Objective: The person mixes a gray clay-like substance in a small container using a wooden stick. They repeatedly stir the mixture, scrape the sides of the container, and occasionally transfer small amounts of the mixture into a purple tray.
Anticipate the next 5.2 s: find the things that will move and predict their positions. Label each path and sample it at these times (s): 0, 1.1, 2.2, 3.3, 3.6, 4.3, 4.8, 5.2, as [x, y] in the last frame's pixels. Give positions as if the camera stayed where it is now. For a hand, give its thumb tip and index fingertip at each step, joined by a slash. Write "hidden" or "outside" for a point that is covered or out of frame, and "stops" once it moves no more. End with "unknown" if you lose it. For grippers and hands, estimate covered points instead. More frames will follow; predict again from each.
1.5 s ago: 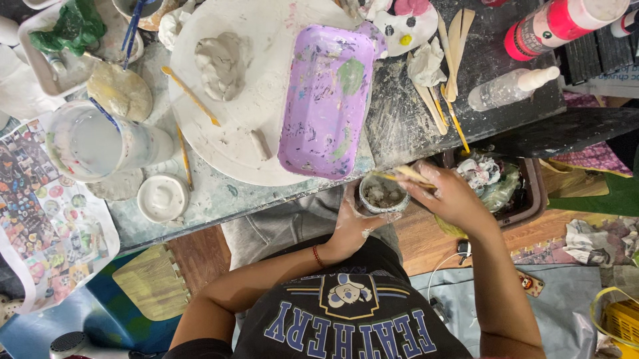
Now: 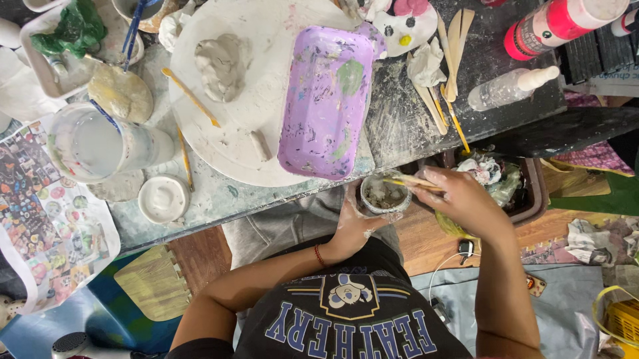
small round container of gray clay: [384, 194] [404, 190] [409, 188] [407, 193] [407, 191] [406, 193] [405, 192] [398, 194]
wooden stick and thin yellow sculpting tool: [417, 182] [457, 155] [460, 147] [462, 135] [466, 133] [466, 141] [454, 151] [447, 135]
left hand: [383, 221]/[387, 205] [409, 217]/[376, 176] [413, 215]/[387, 176] [418, 219]/[389, 178] [412, 218]/[384, 174] [413, 218]/[386, 176] [407, 218]/[380, 176] [402, 220]/[377, 178]
right hand: [414, 193]/[420, 180] [447, 160]/[454, 154] [451, 159]/[458, 155] [453, 144]/[465, 142] [454, 146]/[460, 137] [452, 156]/[454, 150] [444, 168]/[442, 158] [438, 151]/[434, 138]

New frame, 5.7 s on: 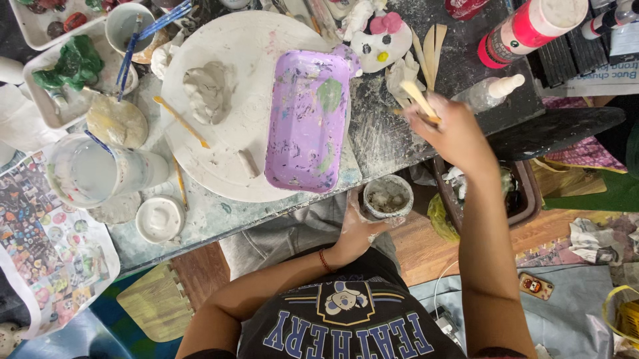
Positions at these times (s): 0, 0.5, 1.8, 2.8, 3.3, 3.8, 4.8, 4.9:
small round container of gray clay: [386, 198] [381, 198] [382, 200] [382, 201] [381, 200] [372, 195] stops
wooden stick and thin yellow sculpting tool: [421, 106] [400, 120] [386, 109] [390, 121] [389, 120] [396, 142] [394, 136] [394, 143]
left hand: [395, 224]/[369, 183] [388, 223]/[362, 185] [387, 226]/[362, 185] [387, 226]/[361, 189] [389, 228]/[368, 194] [381, 218]/[359, 189] [380, 219]/[352, 184] [382, 218]/[353, 181]
right hand: [410, 120]/[410, 112] [399, 144]/[393, 136] [378, 124]/[382, 115] [381, 139]/[380, 132] [385, 135]/[387, 118] [391, 155]/[390, 142] [389, 146]/[393, 136] [389, 153]/[396, 147]

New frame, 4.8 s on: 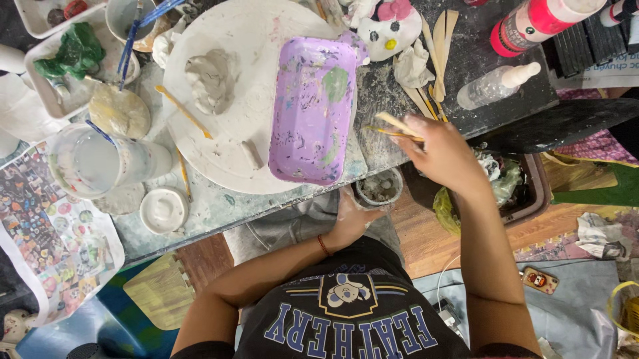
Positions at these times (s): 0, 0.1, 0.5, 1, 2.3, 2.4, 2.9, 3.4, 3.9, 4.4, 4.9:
wooden stick and thin yellow sculpting tool: [399, 128] [400, 135] [403, 121] [409, 149] [424, 149] [437, 143] [437, 166] [443, 167] [432, 167] [416, 173] [421, 175]
right hand: [395, 138]/[399, 128] [394, 145]/[401, 139] [394, 129]/[398, 120] [404, 160]/[410, 152] [417, 161]/[413, 160] [432, 152]/[426, 137] [431, 178]/[430, 165] [442, 177]/[451, 173] [433, 180]/[438, 175] [413, 183]/[423, 176] [415, 184]/[416, 176]

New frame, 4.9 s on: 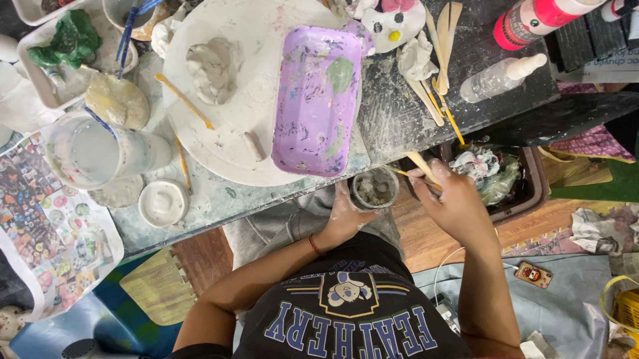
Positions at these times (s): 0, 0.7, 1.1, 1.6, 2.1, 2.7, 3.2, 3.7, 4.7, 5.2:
small round container of gray clay: [374, 188] [347, 200] [344, 206] [347, 203] [344, 205] [340, 207] [341, 207] [345, 205] [341, 196] [337, 196]
wooden stick and thin yellow sculpting tool: [422, 172] [398, 164] [380, 160] [405, 143] [390, 139] [388, 141] [386, 148] [398, 145] [388, 170] [390, 151]
left hand: [381, 212]/[347, 166] [353, 228]/[326, 183] [348, 235]/[323, 182] [345, 232]/[325, 183] [341, 236]/[326, 186] [336, 234]/[327, 189] [338, 234]/[326, 191] [344, 235]/[322, 188] [341, 223]/[324, 180] [336, 224]/[318, 182]
right hand: [417, 181]/[417, 173] [398, 171]/[404, 160] [374, 163]/[381, 158] [393, 151]/[392, 140] [382, 153]/[380, 147] [378, 158]/[376, 150] [378, 165]/[373, 155] [386, 159]/[384, 154] [374, 178]/[373, 167] [378, 159]/[379, 141]

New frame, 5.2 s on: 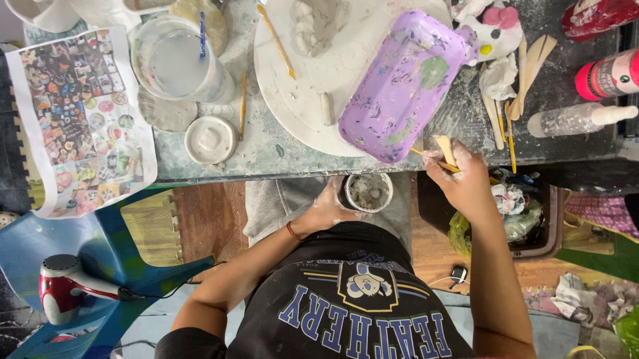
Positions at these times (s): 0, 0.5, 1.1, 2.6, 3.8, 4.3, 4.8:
small round container of gray clay: [368, 190] [375, 192] [374, 190] [349, 192] [340, 190] [344, 190] [330, 190]
wooden stick and thin yellow sculpting tool: [443, 157] [439, 185] [411, 203] [377, 208] [380, 206] [355, 207] [350, 203]
left hand: [361, 217]/[352, 173] [366, 217]/[354, 170] [365, 216]/[352, 171] [345, 218]/[334, 171] [338, 216]/[324, 170] [338, 218]/[322, 171] [325, 219]/[314, 173]
right hand: [429, 161]/[434, 145] [429, 187]/[431, 184] [407, 209]/[413, 204] [377, 221]/[383, 207] [371, 216]/[385, 207] [356, 219]/[363, 209] [355, 210]/[353, 196]

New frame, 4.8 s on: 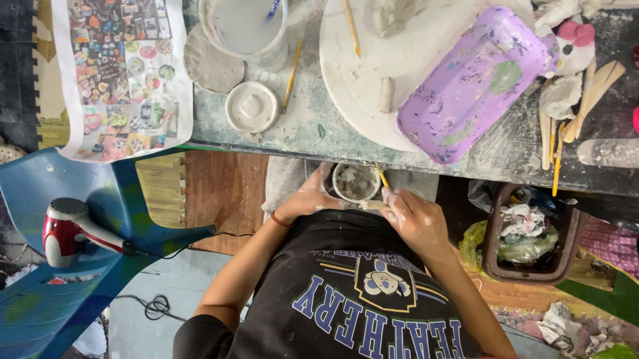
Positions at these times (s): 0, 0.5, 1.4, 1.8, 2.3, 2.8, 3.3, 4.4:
small round container of gray clay: [355, 181] [345, 178] [331, 181] [331, 178] [331, 175] [321, 174] [326, 171] [316, 172]
wooden stick and thin yellow sculpting tool: [381, 197] [377, 196] [357, 198] [370, 189] [369, 169] [354, 152] [345, 172] [354, 150]
left hand: [346, 209]/[341, 161] [336, 204]/[317, 155] [327, 210]/[316, 157] [327, 205]/[307, 155] [327, 201]/[303, 151] [324, 201]/[306, 157] [329, 197]/[295, 149] [319, 197]/[301, 155]
right hand: [384, 205]/[387, 191] [380, 206]/[385, 195] [357, 209]/[363, 197] [366, 190]/[372, 189] [366, 177]/[377, 173] [354, 162]/[362, 155] [344, 182]/[340, 170] [362, 161]/[366, 157]

